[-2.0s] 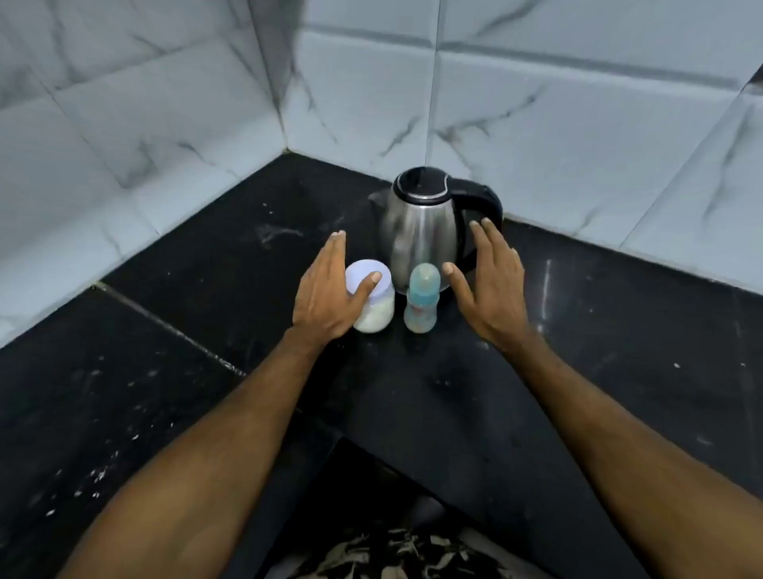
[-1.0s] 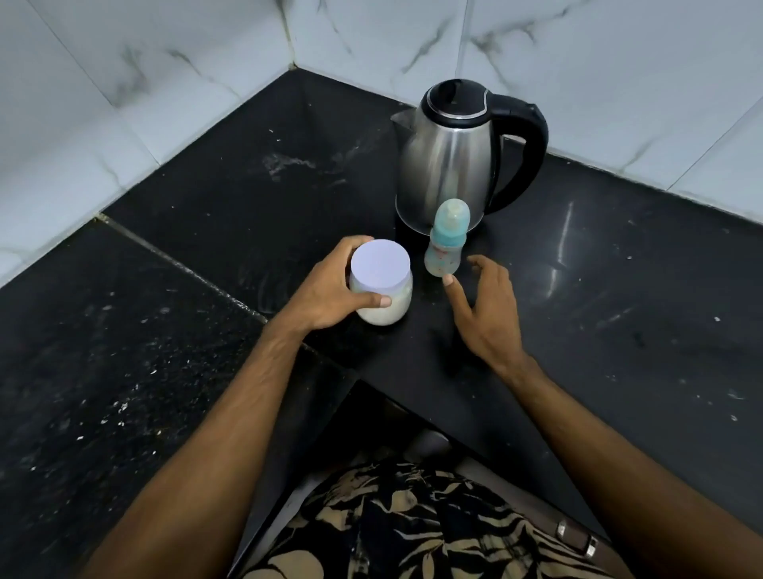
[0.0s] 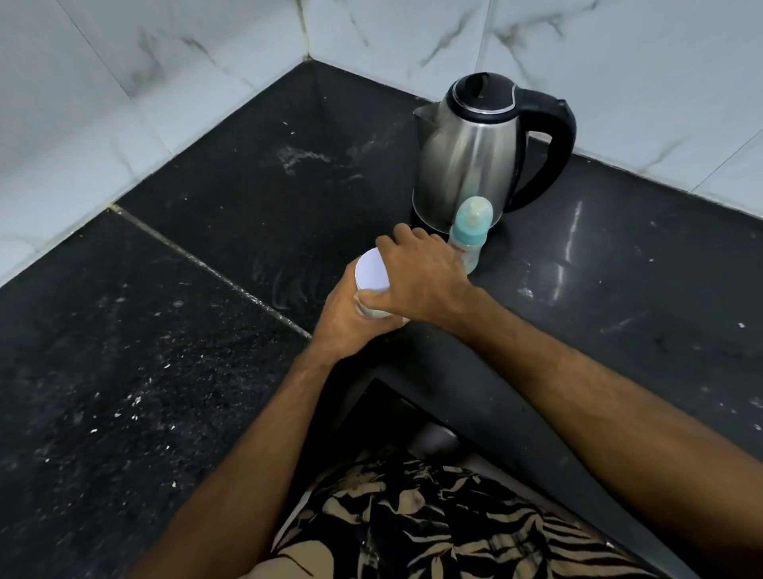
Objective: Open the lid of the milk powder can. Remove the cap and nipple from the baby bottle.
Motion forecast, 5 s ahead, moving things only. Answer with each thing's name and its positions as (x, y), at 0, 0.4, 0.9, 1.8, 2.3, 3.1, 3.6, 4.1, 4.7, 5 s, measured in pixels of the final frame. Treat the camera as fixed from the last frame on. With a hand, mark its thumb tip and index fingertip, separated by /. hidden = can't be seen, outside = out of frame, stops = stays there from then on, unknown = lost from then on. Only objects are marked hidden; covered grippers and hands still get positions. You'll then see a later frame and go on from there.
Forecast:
clear jar of milk powder: (377, 306) (380, 307) (385, 306) (379, 306) (375, 305) (384, 290) (386, 286) (387, 286) (400, 287) (400, 287)
round lavender lid: (380, 272) (383, 275) (382, 272) (382, 274) (382, 274) (416, 260) (434, 351) (440, 357) stops
left hand: (414, 317)/(378, 253) (408, 321)/(380, 259) (400, 326)/(382, 256) (401, 327)/(380, 258) (401, 327)/(380, 258) (401, 326)/(382, 255) (404, 326)/(378, 258) (405, 327)/(371, 254) (471, 237)/(443, 176) (502, 247)/(471, 186)
right hand: (356, 289)/(378, 243) (365, 301)/(369, 255) (366, 294)/(372, 240) (372, 303)/(372, 242) (377, 309)/(367, 242) (400, 295)/(410, 223) (425, 384)/(444, 330) (425, 387)/(445, 322) (486, 302)/(510, 265) (519, 266)/(543, 238)

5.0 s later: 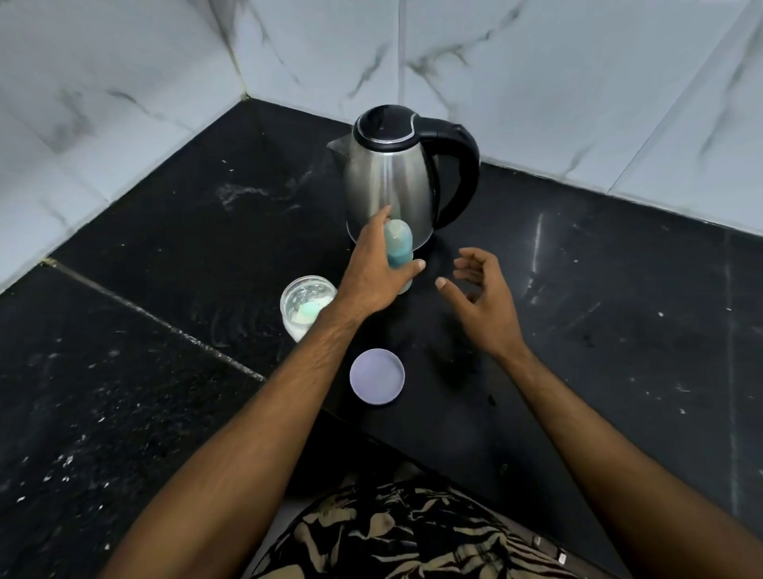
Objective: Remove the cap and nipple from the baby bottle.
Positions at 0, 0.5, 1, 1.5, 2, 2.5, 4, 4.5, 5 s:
clear baby bottle: (401, 275) (424, 299) (423, 306) stops
clear dome bottle cap: (398, 236) (425, 258) (429, 270) (429, 271) (446, 226) (556, 328) (557, 341) stops
bottle nipple with teal ring: (399, 254) (423, 275) (426, 285) (427, 284) (426, 280) (422, 280) (427, 278) stops
left hand: (422, 265)/(389, 210) (434, 283)/(422, 250) (442, 306)/(428, 271) (443, 309)/(427, 269) stops
right hand: (439, 282)/(460, 253) (415, 271)/(432, 232) (410, 288)/(424, 250) (410, 288)/(423, 249) (431, 242)/(448, 205) (536, 336)/(558, 304) (405, 290)/(420, 264) (406, 288)/(433, 258) (412, 293)/(422, 266)

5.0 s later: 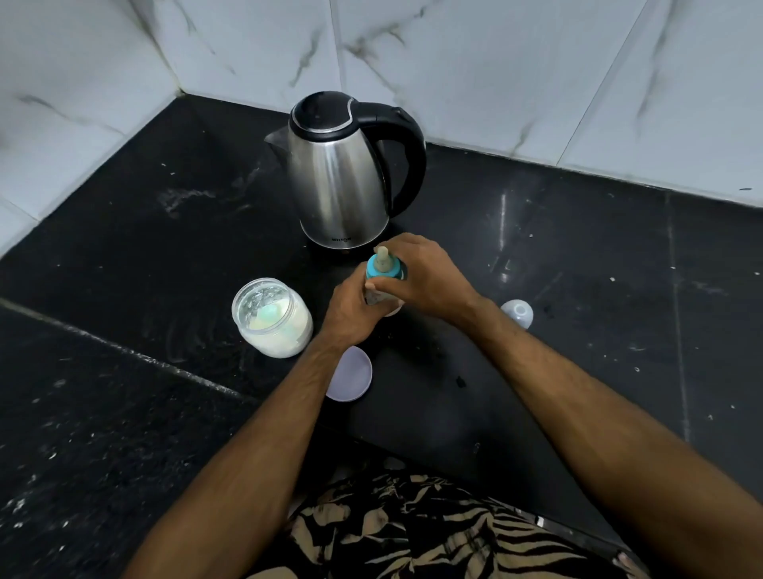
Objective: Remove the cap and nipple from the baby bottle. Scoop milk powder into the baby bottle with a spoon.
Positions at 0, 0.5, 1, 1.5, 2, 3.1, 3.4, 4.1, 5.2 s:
bottle nipple with teal ring: (384, 265) (383, 267) (384, 267) (383, 268) (384, 269) (473, 322) (487, 354) stops
left hand: (401, 301)/(387, 264) (402, 302)/(384, 262) (401, 302)/(383, 262) (401, 302)/(383, 261) (400, 302)/(382, 261) (403, 303)/(385, 270) (402, 303)/(386, 271) (402, 303)/(385, 269) (301, 355)/(296, 346)
right hand: (369, 285)/(378, 256) (369, 285)/(386, 228) (370, 284)/(382, 222) (371, 291)/(377, 227) (371, 294)/(373, 231) (454, 338)/(469, 291) (473, 373)/(480, 317) (466, 383)/(476, 319) (322, 324)/(319, 306)

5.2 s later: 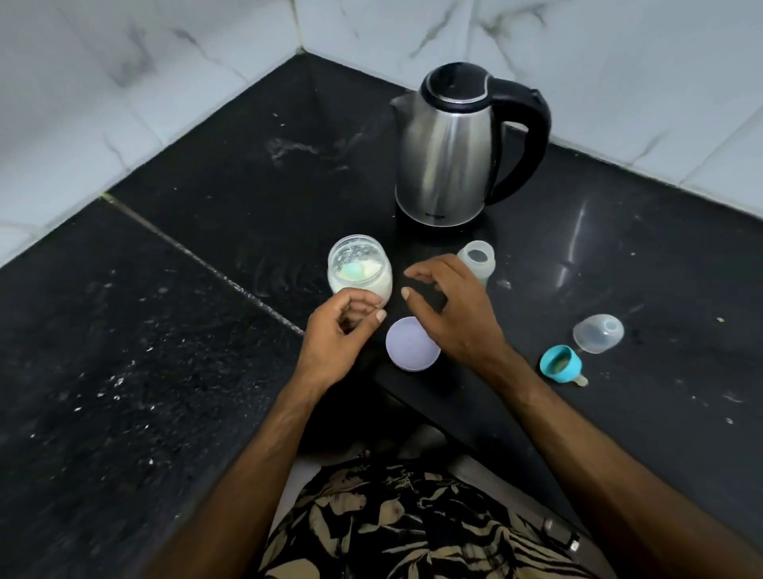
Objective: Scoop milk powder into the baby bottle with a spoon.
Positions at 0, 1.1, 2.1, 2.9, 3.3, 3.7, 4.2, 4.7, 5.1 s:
mint green measuring scoop: (352, 271) (356, 271) (357, 273) (352, 285) (352, 275) (353, 268) (366, 252) (403, 214) (465, 205)
left hand: (382, 315)/(379, 305) (381, 315)/(346, 252) (381, 308)/(347, 253) unknown
right hand: (410, 290)/(411, 272) (365, 284)/(371, 290) (371, 270)/(369, 269) (360, 280)/(365, 275) (373, 264)/(371, 261) (372, 257)/(370, 254) (385, 241)/(380, 238) (439, 203)/(435, 199) (508, 196)/(503, 192)

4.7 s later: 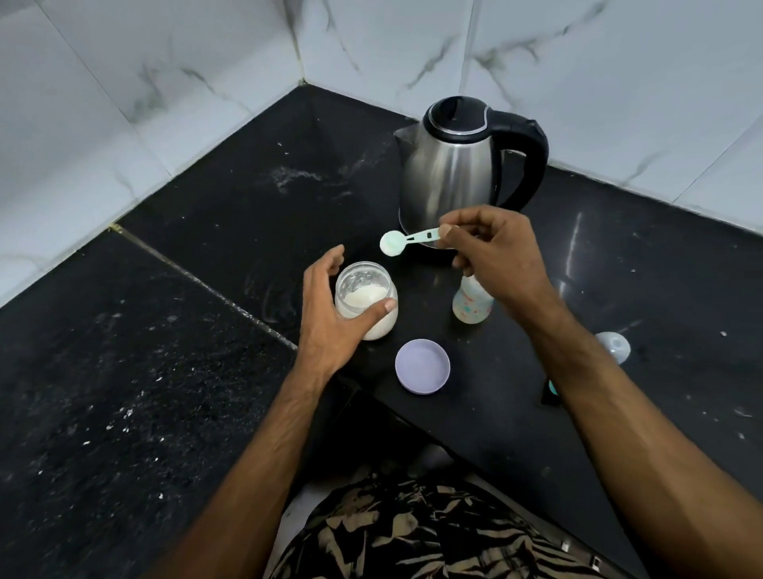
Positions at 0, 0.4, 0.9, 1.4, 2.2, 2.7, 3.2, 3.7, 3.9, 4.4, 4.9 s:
mint green measuring scoop: (410, 240) (470, 230) (508, 254) (504, 268) (485, 273) (483, 274) (485, 278) (507, 264) (509, 258) (425, 259) (361, 287)
left hand: (393, 303)/(341, 251) (444, 287)/(412, 234) (500, 310)/(463, 263) (495, 306)/(472, 272) (496, 307)/(474, 273) (496, 306)/(473, 271) (495, 306)/(474, 272) (495, 305)/(473, 272) (499, 311)/(468, 272) (459, 337)/(436, 299) (449, 342)/(426, 322)
right hand: (446, 231)/(442, 226) (512, 222)/(508, 219) (548, 250)/(544, 245) (537, 259)/(532, 254) (506, 269)/(491, 264) (499, 274)/(489, 268) (497, 278)/(490, 256) (541, 255)/(543, 245) (544, 254)/(552, 241) (455, 245)/(458, 234) (374, 267)/(372, 262)

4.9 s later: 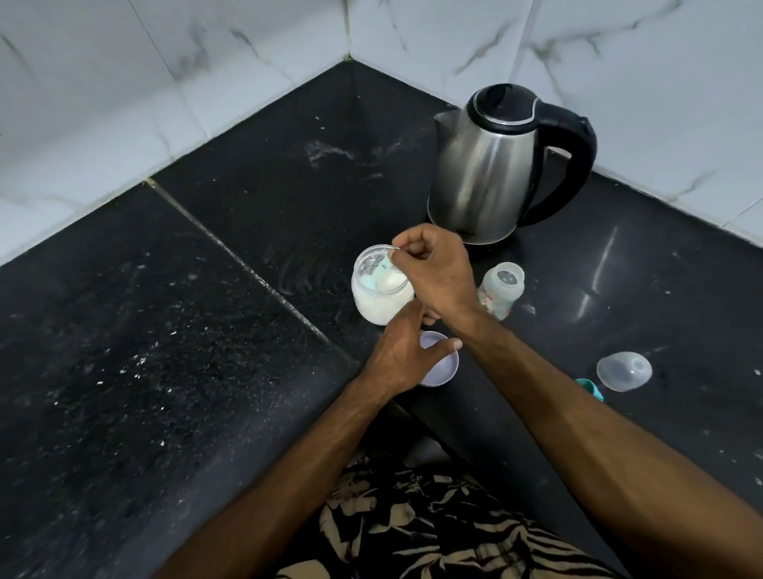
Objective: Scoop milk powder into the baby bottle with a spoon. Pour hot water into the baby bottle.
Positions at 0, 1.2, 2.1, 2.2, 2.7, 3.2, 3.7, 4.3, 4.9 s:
clear baby bottle: (500, 291) (500, 291) (494, 268) (493, 266) (487, 259) (490, 270) (489, 264) (486, 258) (487, 266)
steel kettle with black handle: (491, 164) (491, 164) (491, 164) (491, 164) (494, 163) (523, 170) (584, 195) (611, 216) (614, 229)
left hand: (461, 337)/(440, 315) (507, 316)/(481, 261) (502, 288)/(490, 254) (502, 287)/(489, 252) (495, 280)/(483, 244) (500, 292)/(487, 257) (501, 287)/(486, 250) (495, 280)/(481, 240) (494, 287)/(478, 247)
right hand: (395, 252)/(394, 246) (530, 195)/(523, 202) (575, 124)/(580, 134) (566, 127)/(564, 138) (559, 106)/(570, 160) (615, 103)/(613, 168) (689, 107)/(697, 181) (703, 117)/(735, 185) (685, 138)/(713, 190)

